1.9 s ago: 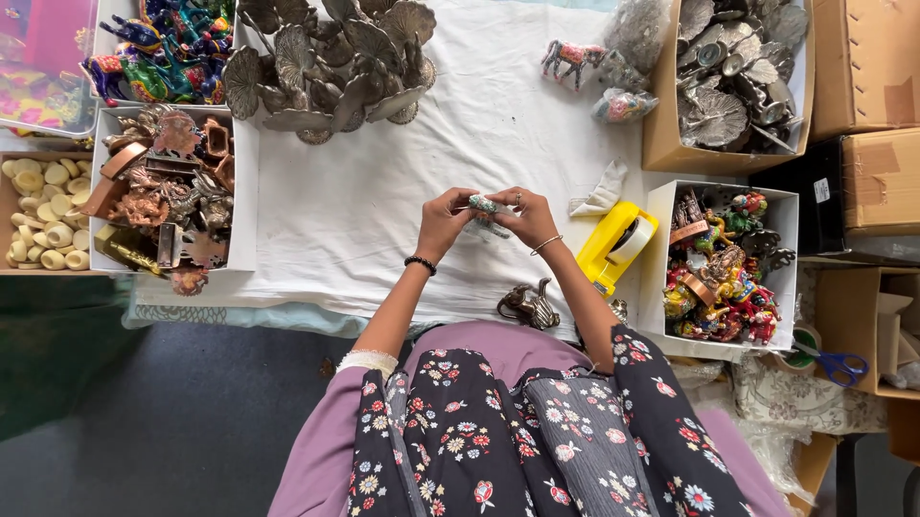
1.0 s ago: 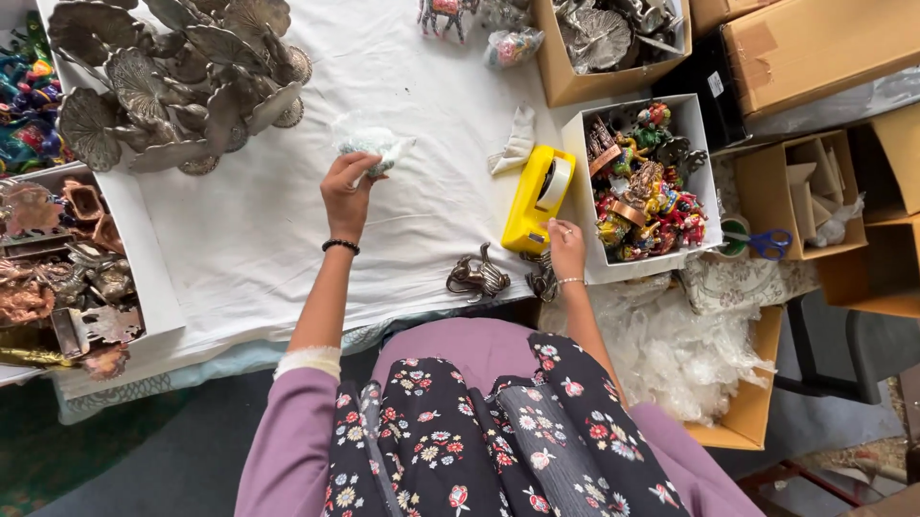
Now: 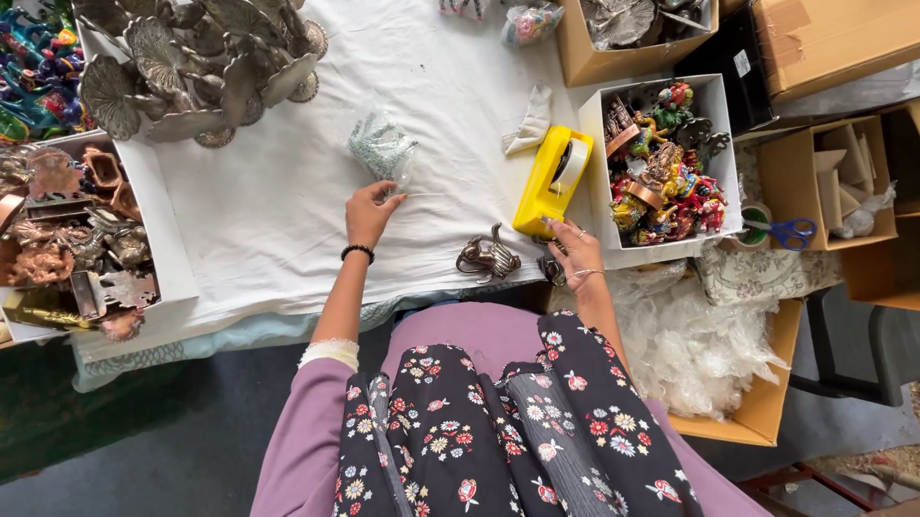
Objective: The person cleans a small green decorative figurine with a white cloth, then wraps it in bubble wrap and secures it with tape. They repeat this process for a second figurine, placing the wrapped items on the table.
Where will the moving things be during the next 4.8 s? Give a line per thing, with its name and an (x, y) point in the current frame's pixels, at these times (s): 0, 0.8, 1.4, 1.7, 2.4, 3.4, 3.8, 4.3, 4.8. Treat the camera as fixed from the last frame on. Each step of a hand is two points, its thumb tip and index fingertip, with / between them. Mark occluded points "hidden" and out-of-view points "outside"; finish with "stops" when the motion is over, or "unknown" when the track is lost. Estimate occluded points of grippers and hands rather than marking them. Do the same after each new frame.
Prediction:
green horse figurine in clear plastic wrap: (381, 148) (382, 148) (381, 146) (373, 143) (361, 152) (393, 178) (399, 195) (426, 178) (407, 185)
left hand: (404, 195)/(394, 185) (403, 185)/(390, 186) (397, 177)/(393, 181) (380, 170)/(387, 176) (367, 178)/(377, 184) (367, 185)/(355, 186) (375, 171)/(371, 172) (409, 191)/(400, 167) (419, 221)/(406, 157)
right hand: (558, 224)/(553, 223) (546, 227)/(539, 231) (540, 230)/(546, 233) (562, 239)/(568, 237) (370, 180)/(379, 174) (395, 179)/(409, 155) (406, 201)/(412, 176) (426, 197)/(437, 166) (427, 183)/(424, 177)

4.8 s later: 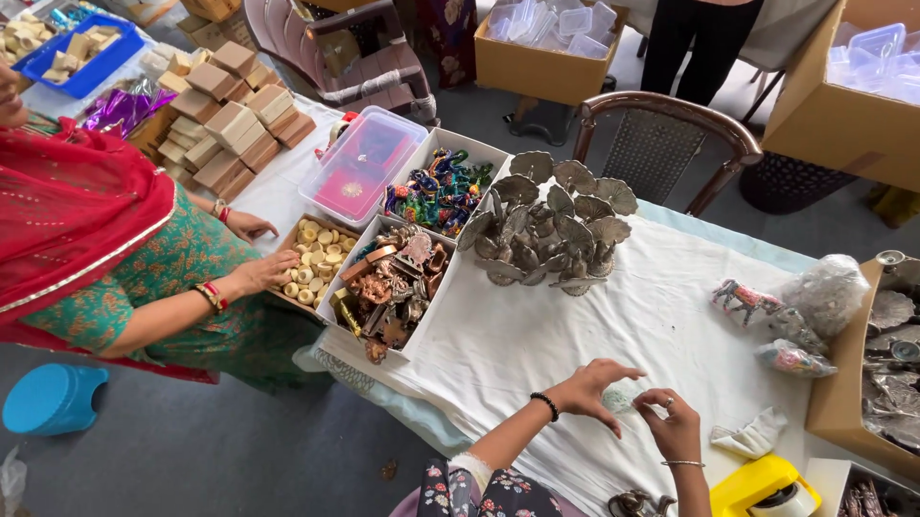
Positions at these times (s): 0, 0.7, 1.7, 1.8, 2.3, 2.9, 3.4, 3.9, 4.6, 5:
green horse figurine in clear plastic wrap: (625, 398) (616, 402) (607, 384) (606, 383) (604, 387) (602, 391) (605, 389) (604, 393) stops
left hand: (623, 434)/(644, 378) (612, 410)/(613, 397) (613, 382)/(620, 375) (615, 380)/(619, 375) (613, 378)/(618, 375) (616, 381)/(626, 368) (593, 363)/(611, 359) (610, 390)/(616, 370) (609, 376)/(615, 373) (617, 378)/(621, 379)
right hand: (638, 407)/(639, 400) (623, 414)/(652, 377) (625, 388)/(633, 384) (625, 387)/(634, 386) (616, 388)/(626, 378) (624, 390)/(624, 381) (622, 382)/(626, 379) stops

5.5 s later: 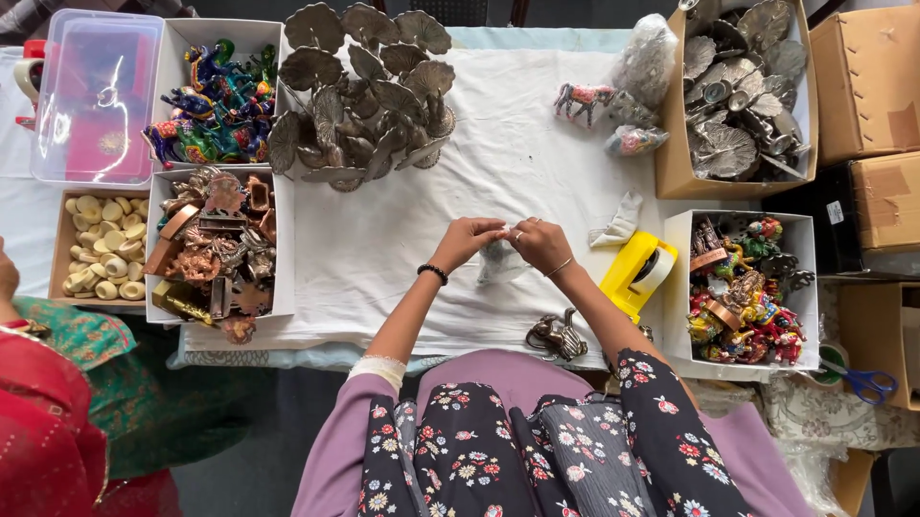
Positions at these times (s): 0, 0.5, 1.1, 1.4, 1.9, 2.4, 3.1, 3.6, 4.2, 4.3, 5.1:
green horse figurine in clear plastic wrap: (497, 256) (502, 255) (498, 256) (502, 258) (502, 263) (511, 247) (511, 251) (506, 250) (501, 249) (501, 250) (502, 275)
left hand: (502, 234)/(504, 226) (503, 247)/(507, 229) (505, 251)/(501, 235) (504, 241)/(508, 235) (496, 246)/(511, 238) (505, 232)/(523, 223) (503, 234)/(521, 223) (497, 238)/(516, 227) (505, 239)/(516, 226) (505, 239)/(516, 226) (504, 246)/(514, 238)
right hand: (507, 238)/(512, 238) (517, 245)/(510, 231) (521, 244)/(507, 242) (525, 245)/(511, 240) (662, 324)/(665, 315) (637, 298)/(630, 299) (612, 314)/(609, 318) (615, 323)/(622, 324) (509, 235)/(508, 235) (508, 232)/(509, 235) (508, 250)/(518, 251)

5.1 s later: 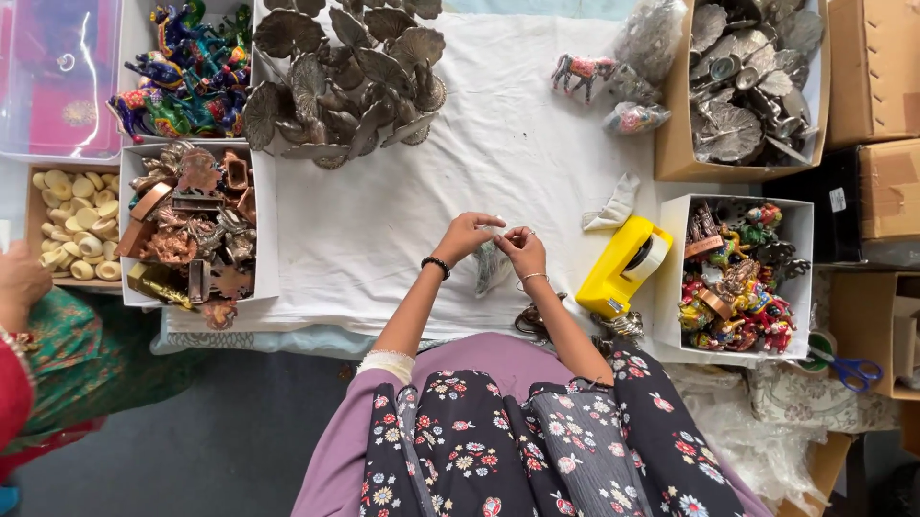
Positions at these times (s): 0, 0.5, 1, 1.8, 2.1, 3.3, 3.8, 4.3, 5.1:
green horse figurine in clear plastic wrap: (489, 263) (484, 257) (485, 257) (497, 238) (503, 241) (536, 237) (542, 232) (535, 228) (526, 251)
left hand: (491, 234)/(502, 224) (488, 228)/(480, 213) (483, 246)/(487, 218) (476, 244)/(472, 214) (484, 248)/(482, 219) (531, 218)/(529, 207) (537, 224)/(535, 207) (529, 214)/(523, 204) (499, 230)/(510, 240)
right hand: (496, 236)/(506, 237) (496, 244)/(499, 232) (499, 241)/(512, 222) (527, 252)/(538, 224) (527, 245)/(535, 222) (615, 276)/(631, 260) (630, 293)/(627, 297) (624, 311)/(616, 311) (613, 324)/(621, 326)

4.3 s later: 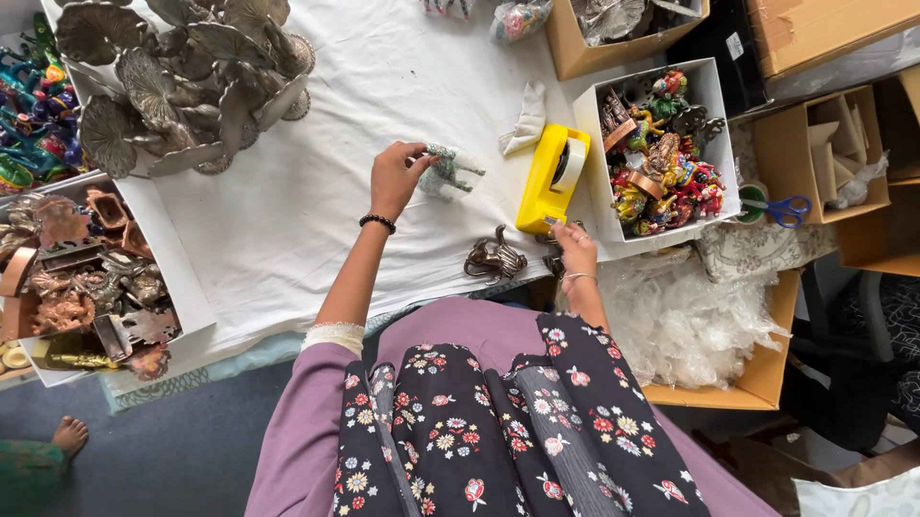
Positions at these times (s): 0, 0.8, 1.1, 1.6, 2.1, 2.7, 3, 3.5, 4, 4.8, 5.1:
green horse figurine in clear plastic wrap: (447, 169) (445, 196) (445, 200) (457, 209) (464, 204) (466, 202) (471, 206) (448, 201) (457, 185) (425, 147) (425, 118)
left hand: (435, 157)/(427, 148) (409, 182)/(427, 190) (403, 193)/(430, 209) (429, 186)/(459, 199) (443, 183)/(470, 196) (463, 215)/(462, 189) (463, 216)/(466, 194) (463, 217)/(455, 174) (447, 192)/(456, 165) (418, 172)/(401, 141) (409, 142)/(411, 135)
right hand: (560, 225)/(554, 228) (553, 241)/(562, 241) (509, 222)/(507, 223) (465, 186)/(464, 190) (471, 196)/(474, 193) (489, 181)/(487, 185) (489, 183)/(488, 188) (459, 191)/(463, 174) (461, 155)/(452, 162) (437, 145)/(438, 114) (446, 122)/(445, 100)

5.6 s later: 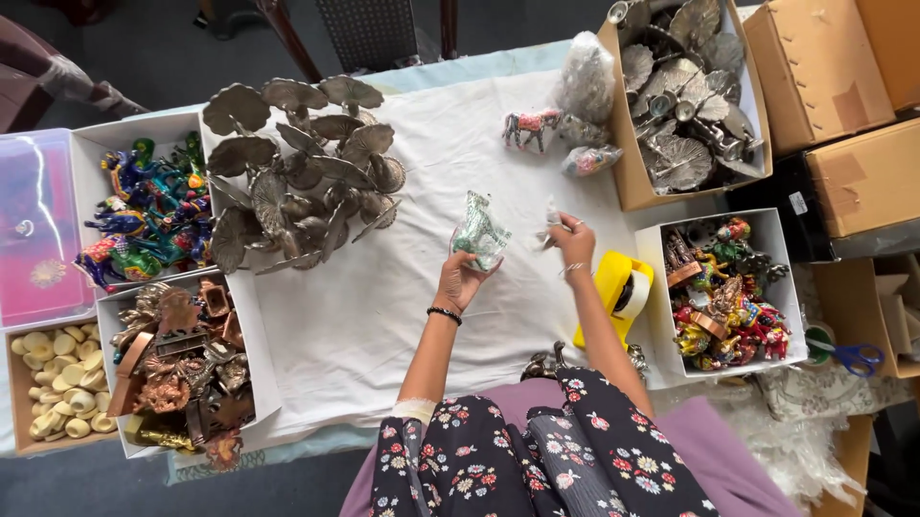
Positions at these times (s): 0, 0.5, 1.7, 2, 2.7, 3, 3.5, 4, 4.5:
green horse figurine in clear plastic wrap: (479, 233) (510, 240) (550, 131) (548, 131) (554, 162) stops
small white cloth: (552, 227) (478, 256) (566, 229) (560, 229) (685, 249) (695, 271) (760, 279) (765, 331) (795, 287)
left hand: (476, 251)/(475, 231) (480, 276)/(492, 253) (520, 141)/(526, 126) (523, 151)/(517, 119) (415, 333)/(420, 323) (435, 342)/(436, 333) (467, 343)/(472, 335) (475, 338)/(483, 330) (484, 337)/(493, 331)
right hand: (551, 230)/(553, 217) (510, 260)/(499, 243) (577, 239)/(583, 230) (573, 236)/(578, 229) (698, 239)/(726, 252) (688, 291)/(716, 271) (750, 287)/(773, 283) (765, 340)/(800, 320) (795, 290)/(808, 285)

